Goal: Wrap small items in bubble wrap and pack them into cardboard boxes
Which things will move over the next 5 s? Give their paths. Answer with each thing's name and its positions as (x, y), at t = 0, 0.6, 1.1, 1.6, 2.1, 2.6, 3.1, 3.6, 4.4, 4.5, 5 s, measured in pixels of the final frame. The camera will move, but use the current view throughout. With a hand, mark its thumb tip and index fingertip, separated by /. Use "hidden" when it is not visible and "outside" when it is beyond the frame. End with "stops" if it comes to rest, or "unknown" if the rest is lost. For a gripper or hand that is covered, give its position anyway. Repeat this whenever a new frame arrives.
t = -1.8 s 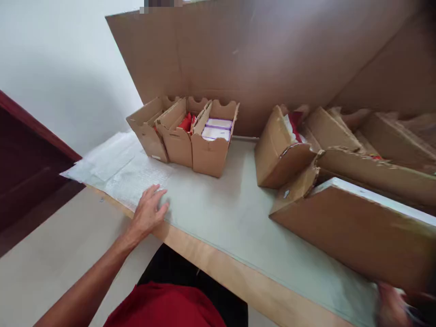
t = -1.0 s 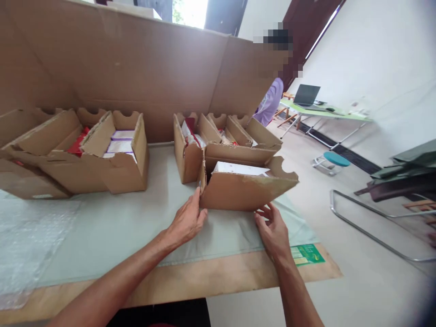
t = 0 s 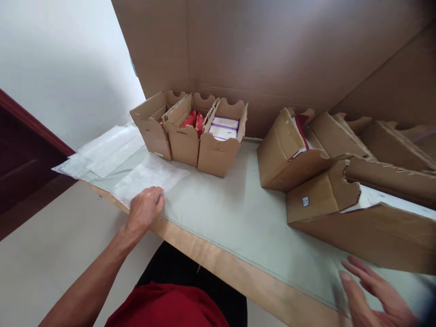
bubble wrap sheet: (150, 182) (237, 238) (238, 239) (247, 233) (250, 228) (246, 226) (251, 236) (228, 250) (228, 235) (227, 234) (231, 228)
left hand: (160, 194)/(164, 196) (218, 245)/(225, 231) (201, 262)/(212, 230) (207, 222)/(206, 223) (221, 208)/(214, 210) (214, 205)/(210, 193) (221, 214)/(210, 212) (204, 259)/(196, 265) (216, 254)/(206, 255) (217, 252)/(206, 255) (203, 257)/(199, 252)
right hand: (342, 270)/(337, 262) (284, 249)/(288, 230) (267, 293)/(251, 270) (279, 278)/(276, 272) (276, 250)/(280, 270) (276, 241)/(286, 227) (285, 249)/(289, 256) (259, 221)/(256, 217) (249, 201)/(248, 188) (252, 222)/(247, 204) (234, 267)/(222, 255)

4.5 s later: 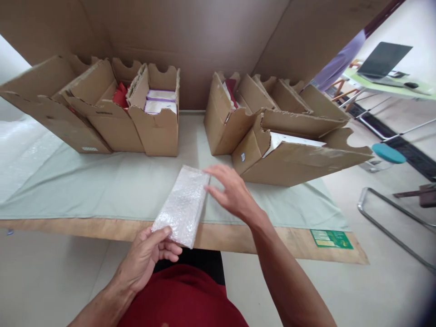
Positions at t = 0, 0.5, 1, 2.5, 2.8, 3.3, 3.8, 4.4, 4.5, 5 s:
bubble wrap sheet: (183, 206) (187, 200) (187, 195) (189, 195) (189, 206) (197, 213) (336, 112) (280, 135) (277, 137) (274, 132)
left hand: (176, 227)/(171, 233) (166, 237)/(166, 233) (174, 209)/(177, 200) (176, 189)/(172, 182) (173, 201)/(166, 185) (185, 210)/(180, 204) (186, 209)/(187, 201) (188, 212)/(192, 210) stops
right hand: (205, 187)/(198, 173) (198, 231)/(186, 226) (200, 219)/(194, 213) (198, 190)/(198, 180) (198, 204)/(196, 200) (213, 226)/(211, 196) (365, 111)/(364, 113) (297, 130)/(299, 132) (302, 126)/(304, 128) (285, 124)/(286, 119)

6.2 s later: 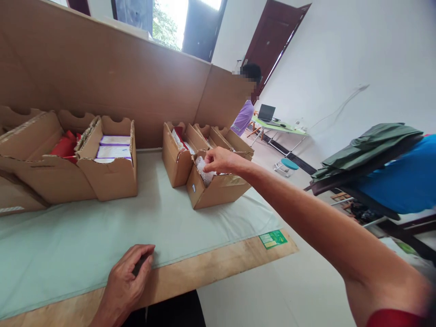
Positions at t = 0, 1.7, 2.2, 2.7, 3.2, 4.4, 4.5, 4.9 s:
cardboard box holding a white carton: (218, 184) (231, 187) (187, 202) (153, 215) (149, 198) (153, 186) (154, 180) (154, 160)
bubble wrap sheet: (205, 170) (205, 179) (143, 204) (126, 241) (146, 224) (151, 202) (151, 197) hidden
left hand: (152, 255)/(155, 250) (213, 214)/(204, 192) (159, 247)/(148, 226) (142, 295)/(115, 266) (159, 293)/(166, 256) (167, 259)/(175, 230) (165, 249)/(172, 224) (153, 212)/(156, 196)
right hand: (207, 169)/(208, 169) (255, 191)/(252, 180) (223, 216)/(226, 195) (191, 200)/(192, 178) (180, 190)/(176, 174) (190, 161)/(192, 146) (190, 156)/(190, 144) (194, 163)/(192, 162)

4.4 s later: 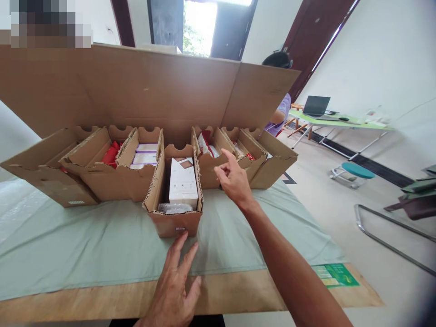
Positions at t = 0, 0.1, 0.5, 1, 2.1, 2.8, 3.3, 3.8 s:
cardboard box holding a white carton: (177, 193) (178, 188) (179, 168) (180, 162) stops
cardboard box holding purple-and-white packs: (140, 163) (140, 163) (140, 163) (140, 163) (140, 163) (141, 162) (187, 256) (201, 253)
left hand: (189, 273)/(197, 243) (187, 261)/(194, 235) (177, 219)/(181, 203) (173, 207)/(168, 191) (176, 224)/(179, 210) (127, 248)/(129, 236) (95, 253)/(91, 234) (138, 278)/(139, 243)
right hand: (215, 169)/(217, 153) (216, 164)/(216, 150) (219, 171)/(218, 169) (219, 200)/(214, 197) (226, 199)/(225, 187) (153, 174)/(152, 174) (262, 253)/(255, 247) (245, 281)/(241, 259)

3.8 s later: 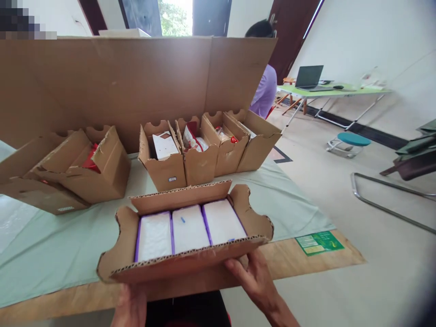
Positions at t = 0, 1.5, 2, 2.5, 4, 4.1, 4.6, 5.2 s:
cardboard box holding purple-and-white packs: (187, 238) (212, 179) (212, 179) (212, 179) (241, 177) (241, 179) (248, 170) (248, 170)
bubble wrap sheet: hidden outside outside (117, 235) (140, 242) (140, 242) (151, 237) (154, 246)
left hand: (126, 269)/(128, 238) (1, 253)/(7, 241) outside (127, 270)/(138, 266) (215, 213)/(203, 183) (211, 210)/(201, 182) (125, 261)/(128, 249) (110, 257)/(113, 246)

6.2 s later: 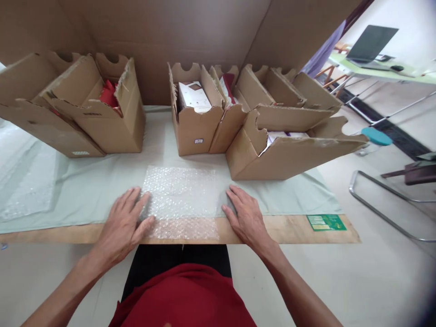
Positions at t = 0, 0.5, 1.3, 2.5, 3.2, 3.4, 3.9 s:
bubble wrap sheet: (181, 203) (181, 203) (178, 200) (190, 194) (189, 211) (216, 210) (334, 92)
left hand: (152, 214)/(150, 193) (168, 212)/(169, 195) (158, 236)/(165, 207) (157, 191)/(150, 182) (155, 201)/(148, 180) (171, 200)/(173, 187) (289, 105)/(283, 106)
right hand: (221, 204)/(219, 190) (207, 201)/(202, 188) (221, 230)/(210, 221) (221, 198)/(223, 179) (233, 203)/(230, 191) (273, 195)/(264, 177) (407, 99)/(389, 87)

